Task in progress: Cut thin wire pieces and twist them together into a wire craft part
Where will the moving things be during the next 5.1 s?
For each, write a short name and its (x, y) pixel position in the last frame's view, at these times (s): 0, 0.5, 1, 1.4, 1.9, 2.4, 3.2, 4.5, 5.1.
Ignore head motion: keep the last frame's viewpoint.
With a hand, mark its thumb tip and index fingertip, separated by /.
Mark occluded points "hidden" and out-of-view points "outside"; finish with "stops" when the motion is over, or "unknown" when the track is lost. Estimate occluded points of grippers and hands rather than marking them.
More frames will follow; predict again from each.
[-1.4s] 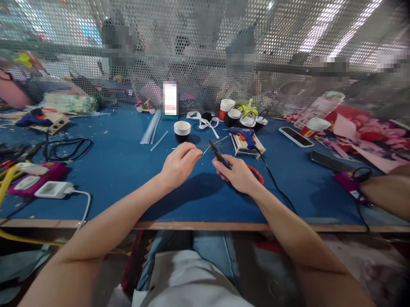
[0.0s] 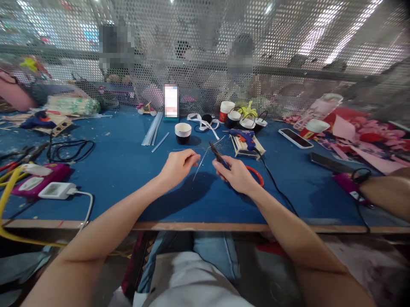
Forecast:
thin twisted metal wire: (204, 158) (206, 153) (205, 152) (206, 153) (202, 154) (205, 150) stops
left hand: (201, 155)/(200, 160) (205, 153)/(202, 157) (200, 158)/(202, 157) (206, 159)/(206, 154) (205, 151)/(201, 156) (204, 151)/(200, 154) (204, 157)/(204, 154) (202, 152)/(202, 164) (204, 153)/(199, 158)

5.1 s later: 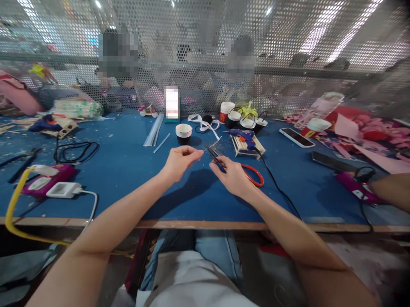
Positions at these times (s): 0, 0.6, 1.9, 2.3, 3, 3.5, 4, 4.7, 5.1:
left hand: (204, 153)/(200, 158) (199, 157)/(200, 155) (201, 151)/(197, 152) (200, 158)/(203, 155) (200, 157)/(203, 154) (203, 154)/(201, 156) (201, 159)/(202, 154) (200, 155)/(199, 149) (201, 161)/(202, 158)

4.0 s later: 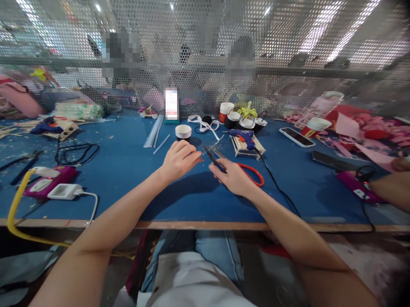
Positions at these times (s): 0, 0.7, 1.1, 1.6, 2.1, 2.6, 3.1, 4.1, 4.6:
left hand: (200, 160)/(201, 155) (199, 155)/(198, 149) (201, 161)/(202, 158) (201, 155)/(199, 160) (198, 161)/(197, 158) (199, 154)/(194, 159) (201, 156)/(201, 156) (204, 164)/(198, 157) (200, 158)/(197, 166)

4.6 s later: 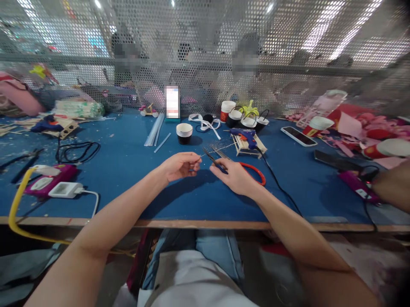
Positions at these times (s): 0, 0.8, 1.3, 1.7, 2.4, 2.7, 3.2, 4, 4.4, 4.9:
thin twisted metal wire: (215, 151) (214, 150) (215, 149) (215, 148) (216, 147) (217, 145) (216, 145) (217, 143) stops
left hand: (201, 157)/(198, 165) (202, 156)/(199, 162) (202, 160)/(199, 156) (203, 157)/(201, 161) (205, 159)/(198, 164) (203, 156)/(199, 159) (202, 159)/(201, 155) (204, 157)/(199, 161) stops

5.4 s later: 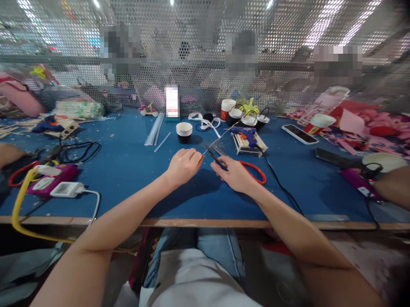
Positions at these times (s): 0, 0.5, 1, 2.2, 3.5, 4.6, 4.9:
black-handled pliers: (218, 159) (218, 161) (212, 174) (223, 165) (226, 155) stops
thin twisted metal wire: (217, 141) (217, 140) (205, 147) (202, 157) (213, 145) (212, 142) (214, 146)
left hand: (203, 158)/(197, 161) (203, 158)/(200, 156) (212, 140)/(213, 141) (196, 153)/(198, 159) (215, 146)/(210, 149) stops
right hand: (212, 164)/(215, 168) (211, 166)/(214, 168) (212, 181)/(211, 178) (221, 172)/(219, 165) (220, 159)/(223, 154) (217, 159)/(219, 156) (221, 160)/(221, 153)

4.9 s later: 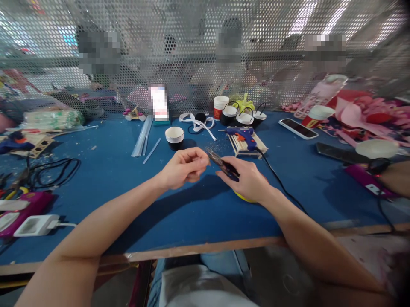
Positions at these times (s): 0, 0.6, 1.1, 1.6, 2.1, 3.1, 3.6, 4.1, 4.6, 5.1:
left hand: (209, 161)/(204, 165) (210, 162)/(205, 164) (209, 162)/(205, 165) (213, 171)/(208, 172) (209, 161)/(202, 164) (206, 161)/(202, 164) (205, 160)/(201, 163) (205, 160)/(201, 164) (206, 160)/(203, 158) (205, 156)/(203, 158)

